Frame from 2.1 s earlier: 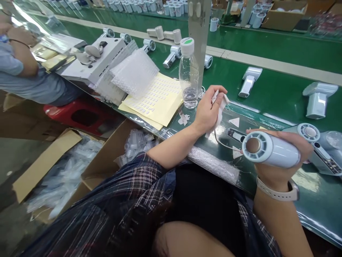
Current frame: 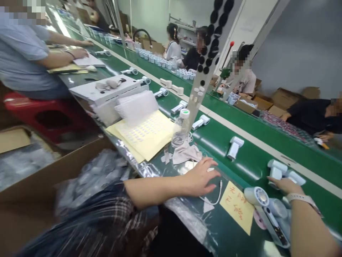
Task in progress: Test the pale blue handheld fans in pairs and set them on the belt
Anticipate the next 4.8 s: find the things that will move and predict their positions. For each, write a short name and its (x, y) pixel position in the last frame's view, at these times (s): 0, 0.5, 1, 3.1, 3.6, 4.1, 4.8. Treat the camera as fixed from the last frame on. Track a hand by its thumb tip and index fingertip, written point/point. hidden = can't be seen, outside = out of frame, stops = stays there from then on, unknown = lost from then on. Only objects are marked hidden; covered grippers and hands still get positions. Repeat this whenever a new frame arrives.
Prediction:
pale blue handheld fan: hidden (209, 160) (205, 151) (198, 150) (198, 153) (197, 151) (192, 157)
pale blue handheld fan: hidden (219, 165) (213, 150) (210, 152) (209, 153) stops
white charging cable: (213, 202) (213, 202) (213, 202) (184, 205) (182, 205) (184, 207) (186, 203)
left hand: (213, 188)/(218, 179) (208, 154)/(216, 166) (202, 151)/(213, 154) (185, 139)/(202, 162) (183, 152)/(197, 165) (181, 139)/(199, 160) (175, 156)/(197, 169)

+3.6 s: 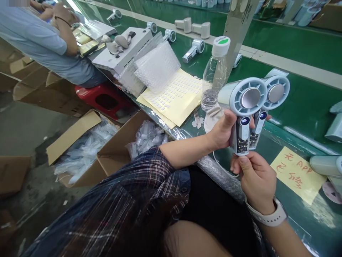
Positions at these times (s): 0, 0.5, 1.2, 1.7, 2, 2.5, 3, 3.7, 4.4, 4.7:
pale blue handheld fan: (243, 111) (239, 109) (235, 116) (294, 151) (270, 122) (280, 122) (271, 119) (270, 121) (277, 122) (287, 124)
pale blue handheld fan: (268, 106) (263, 104) (267, 106) outside (337, 141) (326, 141) (316, 143) (318, 143) (316, 144) (322, 145)
white charging cable: (222, 166) (224, 169) (227, 166) (245, 160) stops
left hand: (223, 108)/(240, 126) (216, 92)/(243, 120) (211, 115)/(241, 131) (269, 154)/(266, 141) (272, 159)/(268, 127) (276, 160)/(272, 133) (273, 141)/(261, 128) (275, 140)/(263, 129) (268, 125)/(259, 122) (281, 143)/(275, 128)
right hand: (240, 152)/(236, 165) (238, 153)/(233, 160) (249, 150)/(243, 160) (278, 161)/(292, 148) (297, 157)/(295, 145) (290, 157)/(288, 144) (289, 155)/(288, 146) (289, 154)/(287, 148) (328, 151)/(288, 142) (317, 157)/(295, 147)

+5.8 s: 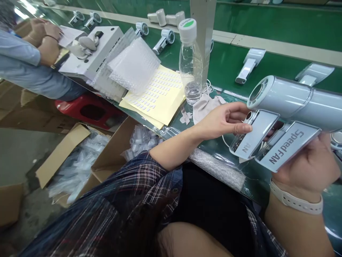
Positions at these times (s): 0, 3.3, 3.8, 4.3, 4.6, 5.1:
pale blue handheld fan: (313, 74) (313, 74) (311, 71) (310, 70) (240, 105) (242, 94)
pale blue handheld fan: hidden hidden hidden outside (261, 106) (259, 90)
white charging cable: (227, 144) (227, 144) (227, 144) (227, 144) (227, 144) (219, 160)
left hand: (258, 133)/(253, 115) (257, 146)/(263, 139) (251, 137)/(256, 135) (261, 118)/(262, 118) (247, 100)/(253, 110) (238, 87)/(244, 94)

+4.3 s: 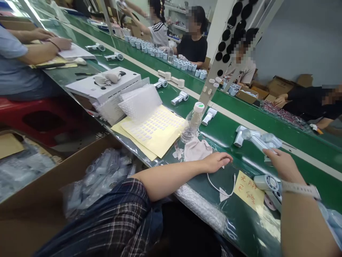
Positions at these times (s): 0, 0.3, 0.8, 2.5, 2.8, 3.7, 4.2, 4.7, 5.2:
pale blue handheld fan: (253, 138) (222, 152) (223, 146) (216, 142) (221, 145) (233, 152) (231, 153) (231, 152) (229, 151)
pale blue handheld fan: (270, 142) (235, 156) (232, 145) (228, 138) (261, 166) (256, 166) (254, 168) stops
white charging cable: (226, 194) (226, 194) (209, 197) (223, 184) stops
left hand: (234, 163)/(234, 162) (228, 151)/(229, 157) (221, 141)/(224, 145) (214, 144)/(222, 150) unknown
right hand: (259, 147)/(261, 154) (224, 177)/(225, 167) (218, 178)/(218, 179) (233, 176)/(230, 182) (237, 178)/(240, 170) (247, 178)/(243, 170) (246, 176)/(241, 171) stops

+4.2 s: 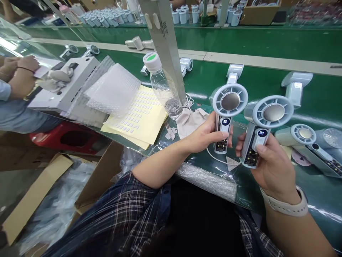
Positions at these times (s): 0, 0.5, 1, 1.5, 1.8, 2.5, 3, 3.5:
pale blue handheld fan: (227, 114) (227, 113) (225, 112) (226, 113) (230, 115) (237, 127) (232, 127) (237, 129)
pale blue handheld fan: (266, 126) (263, 128) (263, 129) (267, 132) (267, 130) (271, 132) (283, 135) (272, 132)
left hand: (234, 136)/(225, 121) (235, 130)/(225, 120) (233, 129)/(223, 119) (235, 123)/(220, 116) (223, 118)/(217, 118) (241, 154)/(239, 135) (237, 137)/(238, 121) (234, 132)/(237, 127)
right hand: (253, 140)/(247, 134) (250, 139)/(247, 133) (253, 139)/(247, 135) (262, 138)/(248, 136) (258, 139)/(251, 135) (277, 135)/(255, 135) (294, 138)/(270, 129) (285, 135)/(284, 119)

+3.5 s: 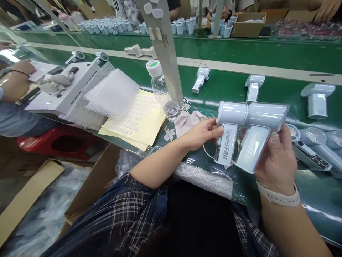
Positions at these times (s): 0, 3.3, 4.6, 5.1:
pale blue handheld fan: (231, 128) (193, 151) hidden hidden
pale blue handheld fan: (254, 87) (254, 87) (254, 87) (230, 101)
left hand: (228, 130)/(232, 127) (193, 139)/(200, 102) (226, 155)/(231, 138) (237, 163)/(241, 143)

